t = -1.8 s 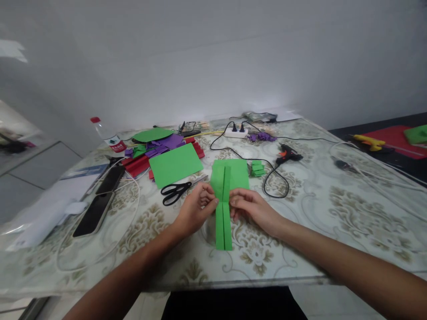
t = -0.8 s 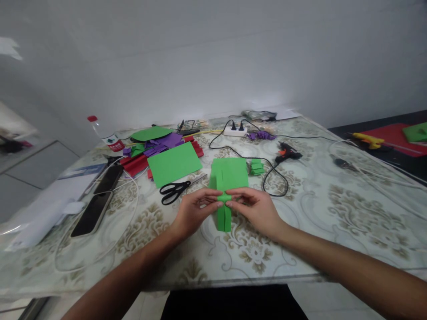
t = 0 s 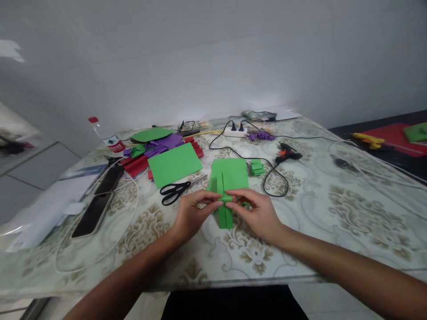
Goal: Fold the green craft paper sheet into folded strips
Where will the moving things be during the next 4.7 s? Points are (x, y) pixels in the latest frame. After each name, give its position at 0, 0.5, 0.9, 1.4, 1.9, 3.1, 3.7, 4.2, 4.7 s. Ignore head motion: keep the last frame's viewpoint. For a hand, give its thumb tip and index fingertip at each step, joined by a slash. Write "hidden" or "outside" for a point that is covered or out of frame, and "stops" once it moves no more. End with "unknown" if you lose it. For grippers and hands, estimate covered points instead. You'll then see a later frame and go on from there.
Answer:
folded green paper strip: (225, 204) (223, 211) (228, 208) (219, 205) (219, 205) (226, 217) (227, 217) (228, 215) (225, 218)
left hand: (222, 202)/(221, 198) (223, 202)/(222, 202) (221, 200)/(218, 200) (211, 189)/(208, 198) (210, 188)/(208, 198) (216, 195)/(214, 203) (218, 197)/(215, 204) (216, 195)/(213, 206) (218, 199)/(213, 210)
right hand: (228, 203)/(226, 194) (226, 207)/(224, 193) (225, 206)/(226, 212) (222, 209)/(227, 217) (221, 212)/(228, 218) (222, 207)/(213, 221) (221, 218)/(219, 227) (222, 213)/(217, 219) (221, 213)/(230, 219)

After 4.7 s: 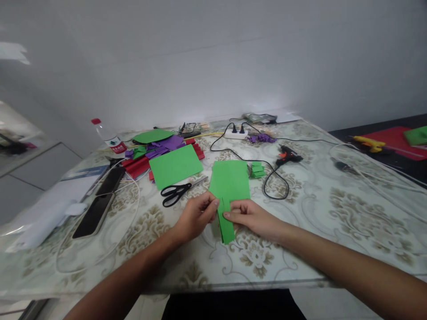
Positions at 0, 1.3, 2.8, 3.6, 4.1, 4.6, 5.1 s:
folded green paper strip: (225, 220) (223, 213) (225, 214) (222, 210) (223, 208) (225, 211) (226, 210)
left hand: (218, 201)/(214, 212) (222, 207)/(217, 216) (222, 211)/(217, 218) (224, 208)/(222, 206) (229, 216)/(226, 224) (231, 226)/(222, 232) (231, 225)/(224, 234)
right hand: (221, 215)/(230, 222) (230, 198)/(227, 193) (230, 197)/(232, 203) (229, 197)/(231, 202) (228, 199)/(231, 205) (229, 197)/(231, 204) (229, 195)/(232, 203)

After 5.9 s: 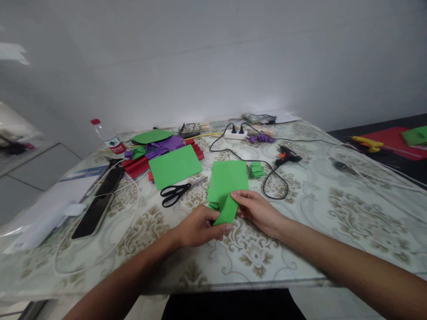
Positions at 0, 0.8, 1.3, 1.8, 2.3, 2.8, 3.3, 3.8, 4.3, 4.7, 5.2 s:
folded green paper strip: (226, 211) (225, 209) (225, 206) (225, 203) (226, 199) (227, 200) (226, 199) (226, 197) (226, 198) (230, 219) (220, 213)
left hand: (232, 228)/(224, 239) (231, 226)/(221, 236) (231, 224)/(224, 221) (227, 221)/(225, 195) (222, 210)/(221, 196) (221, 208)/(220, 198) (223, 209)/(220, 197) (218, 195)/(211, 200) (218, 196)/(211, 201) (224, 212)/(219, 216) (211, 201)/(206, 205)
right hand: (229, 194)/(232, 201) (232, 202)/(228, 193) (231, 205)/(227, 189) (230, 199)/(233, 189) (232, 199)/(231, 185) (232, 199)/(230, 187) (236, 194)/(233, 186) (233, 191)/(236, 188) (230, 195)/(232, 192) (222, 212)/(225, 217) (223, 208)/(226, 215)

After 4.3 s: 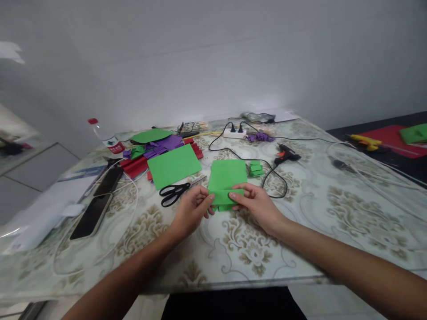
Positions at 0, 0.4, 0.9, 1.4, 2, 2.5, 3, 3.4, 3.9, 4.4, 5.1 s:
folded green paper strip: (225, 197) (229, 218) (219, 212) (212, 208) (210, 205) (211, 202) (212, 201) (212, 199) (214, 196) (216, 195) (218, 196)
left hand: (217, 196)/(210, 200) (223, 211)/(218, 215) (210, 200)/(205, 205) (200, 197)/(197, 202) (198, 195)/(195, 199) (198, 194)/(195, 198) (198, 193)/(194, 197) (199, 192)/(195, 197) (196, 189)/(197, 188) (208, 191)/(203, 185) (222, 204)/(216, 199)
right hand: (229, 194)/(231, 191) (222, 211)/(225, 216) (222, 207)/(225, 214) (223, 206)/(225, 213) (225, 203)/(226, 208) (226, 201)/(230, 205) (227, 197)/(228, 203) (223, 205)/(228, 209) (225, 201)/(231, 204) (224, 205)/(227, 196) (220, 218)/(216, 218)

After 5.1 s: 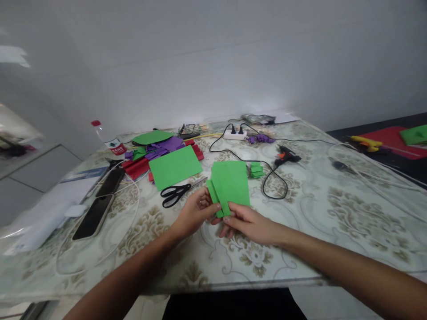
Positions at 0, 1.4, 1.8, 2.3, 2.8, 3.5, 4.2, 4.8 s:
folded green paper strip: (219, 197) (219, 195) (220, 195) (223, 206) (231, 224) (236, 228) (240, 234) (227, 213)
left hand: (223, 205)/(216, 200) (225, 212)/(218, 204) (223, 211)/(215, 190) (222, 206)/(220, 195) (221, 207)/(223, 205) (223, 212)/(221, 208) (223, 215)/(220, 214) (218, 207)/(219, 195)
right hand: (221, 218)/(217, 219) (223, 210)/(232, 207) (232, 211)/(223, 196) (225, 218)/(221, 210) (224, 215)/(223, 206) (227, 212)/(230, 216) (231, 217)/(227, 220) (227, 204)/(225, 202)

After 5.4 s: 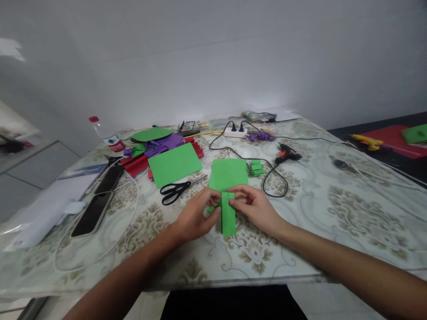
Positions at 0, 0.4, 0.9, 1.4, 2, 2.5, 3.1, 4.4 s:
folded green paper strip: (228, 213) (227, 213) (227, 213) (228, 221) (224, 223) (223, 222) (226, 227) (223, 224)
left hand: (219, 210)/(221, 201) (216, 212)/(221, 205) (218, 213)/(227, 207) (221, 212)/(226, 209) (217, 215)/(229, 215) (218, 213)/(223, 212) (216, 211)/(222, 210) (216, 209)/(220, 207)
right hand: (228, 201)/(227, 193) (230, 193)/(231, 194) (229, 193)/(231, 194) (228, 203)/(223, 196) (227, 204)/(222, 202) (227, 208)/(222, 203) (227, 210)/(227, 209) (229, 205)/(224, 199)

